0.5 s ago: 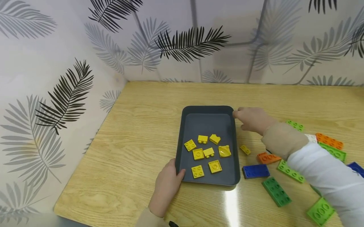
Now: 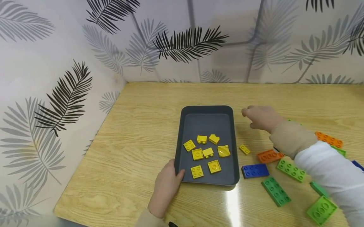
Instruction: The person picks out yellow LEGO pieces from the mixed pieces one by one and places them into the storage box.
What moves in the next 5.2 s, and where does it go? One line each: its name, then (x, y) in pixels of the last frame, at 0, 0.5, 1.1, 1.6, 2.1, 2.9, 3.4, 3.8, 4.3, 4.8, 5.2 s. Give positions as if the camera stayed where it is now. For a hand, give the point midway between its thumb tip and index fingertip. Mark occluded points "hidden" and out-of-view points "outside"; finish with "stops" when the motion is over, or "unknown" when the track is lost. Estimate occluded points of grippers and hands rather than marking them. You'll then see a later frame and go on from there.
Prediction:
yellow LEGO brick: (259, 119) (258, 119) (259, 120) (259, 119) (257, 116) (234, 115) (222, 119) (214, 122) (210, 127) (212, 128) (214, 127)
right hand: (244, 122) (251, 121) (253, 120) (253, 119) (251, 118) (231, 116) (221, 119) (213, 122) (208, 126) (212, 126) (214, 126)

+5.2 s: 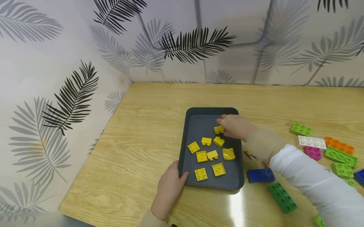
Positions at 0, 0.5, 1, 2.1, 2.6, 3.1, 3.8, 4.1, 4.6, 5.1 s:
small flat yellow LEGO piece: (249, 153) (249, 153) (249, 153) (249, 153) (248, 150) (248, 150) (252, 143) (250, 139) (241, 136) (226, 142)
right hand: (219, 128) (226, 126) (234, 128) (245, 142) (245, 147) (246, 149) (248, 141) (247, 138) (238, 136) (224, 140)

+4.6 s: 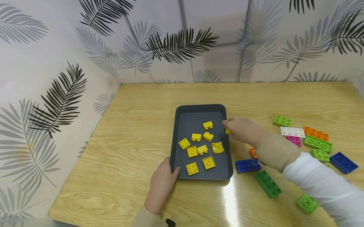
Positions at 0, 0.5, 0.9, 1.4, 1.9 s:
small flat yellow LEGO piece: (227, 131) (214, 137) (201, 143) (192, 150) (183, 156)
right hand: (225, 130) (212, 135) (201, 141) (190, 145) (183, 152)

